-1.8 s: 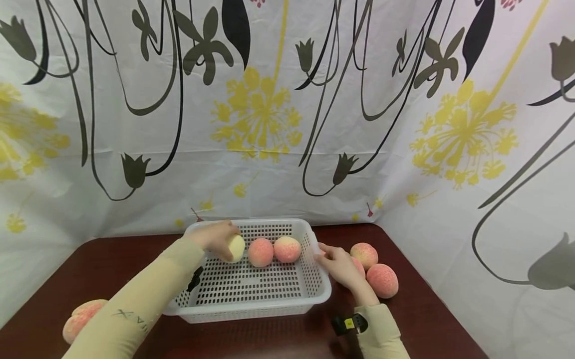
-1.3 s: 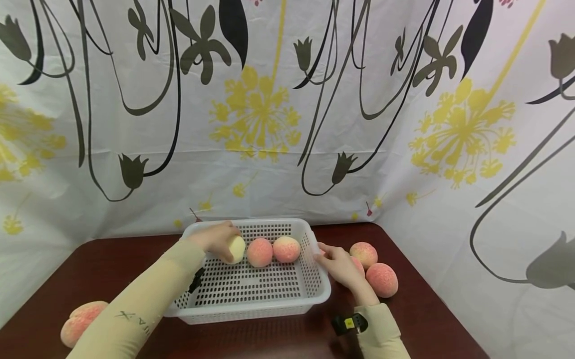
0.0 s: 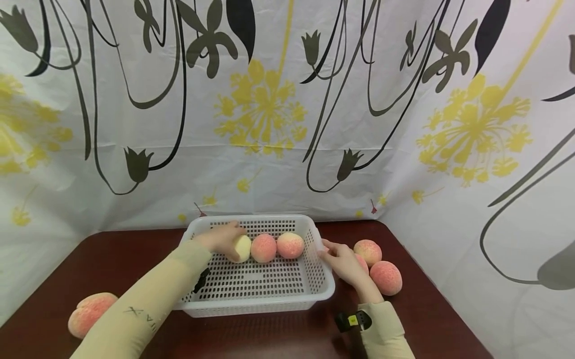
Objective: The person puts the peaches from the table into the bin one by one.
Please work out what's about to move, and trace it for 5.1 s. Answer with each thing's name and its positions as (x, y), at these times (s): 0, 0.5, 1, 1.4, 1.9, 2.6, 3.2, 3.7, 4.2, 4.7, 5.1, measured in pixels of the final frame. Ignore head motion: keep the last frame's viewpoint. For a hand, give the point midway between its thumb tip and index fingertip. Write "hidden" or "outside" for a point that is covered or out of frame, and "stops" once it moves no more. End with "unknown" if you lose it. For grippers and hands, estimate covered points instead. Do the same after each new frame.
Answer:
pink and orange peach: (93, 315) (93, 315) (93, 315) (93, 315) (93, 315) (95, 314) (95, 314) (98, 313) (97, 314) (89, 303) (85, 277)
left hand: (248, 248) (249, 247) (237, 232) (197, 232) (128, 290) (105, 317) (108, 317) (113, 314) (114, 314) (107, 301) (103, 277)

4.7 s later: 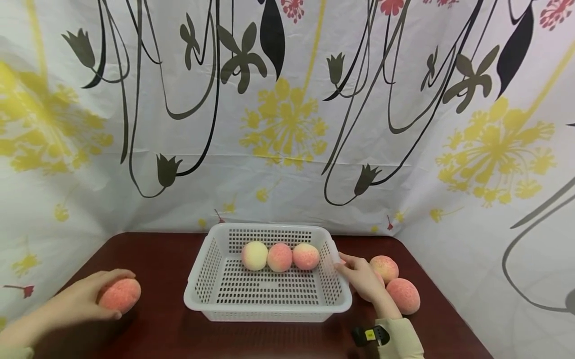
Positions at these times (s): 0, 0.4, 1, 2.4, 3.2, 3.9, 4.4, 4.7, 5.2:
pink and orange peach: (119, 296) (119, 271) (152, 242) (233, 248) (229, 262) (230, 265) stops
left hand: (135, 296) (134, 272) (166, 245) (240, 248) (235, 265) (233, 269) (235, 272) stops

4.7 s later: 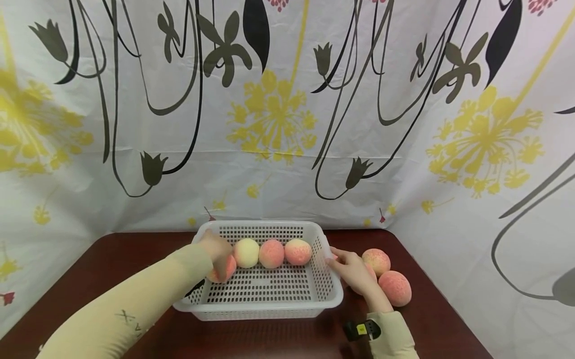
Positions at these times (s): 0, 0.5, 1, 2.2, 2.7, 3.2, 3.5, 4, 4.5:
left hand: (225, 273) (227, 275) (230, 259) (203, 246) stops

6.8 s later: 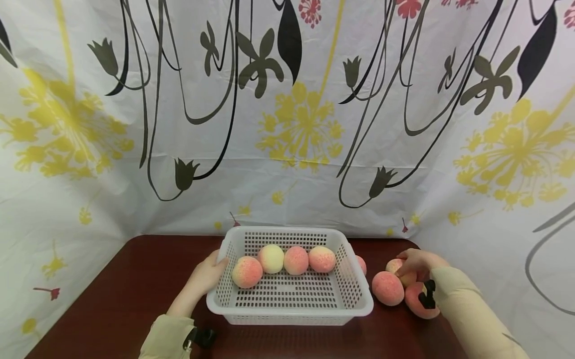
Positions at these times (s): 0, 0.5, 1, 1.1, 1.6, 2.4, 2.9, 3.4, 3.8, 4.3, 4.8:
yellow peach with pink blush: hidden (404, 270) (409, 259) (410, 254) (408, 243) (371, 237) (350, 238) (332, 248) (318, 257) (299, 266) (285, 281)

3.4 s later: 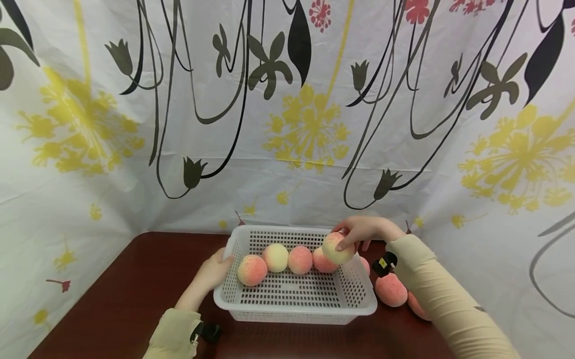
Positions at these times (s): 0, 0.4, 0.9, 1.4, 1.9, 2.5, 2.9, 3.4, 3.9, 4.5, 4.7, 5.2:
yellow peach with pink blush: (338, 248) (324, 257) (305, 265) (291, 279) (278, 285) (267, 291) (261, 292) (256, 294) (255, 293) (250, 293) stops
right hand: (338, 240) (323, 249) (301, 260) (287, 276) (275, 281) (264, 289) (259, 291) (253, 295) (252, 295) (250, 295) stops

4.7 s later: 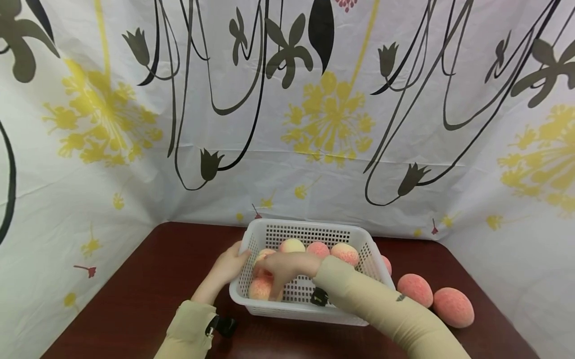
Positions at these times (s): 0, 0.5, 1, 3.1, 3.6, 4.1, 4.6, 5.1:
deep pink peach: (454, 307) (454, 307) (454, 307) hidden (454, 308) (450, 295) (445, 280) (415, 259)
right hand: (267, 288) (266, 287) (293, 254) unknown

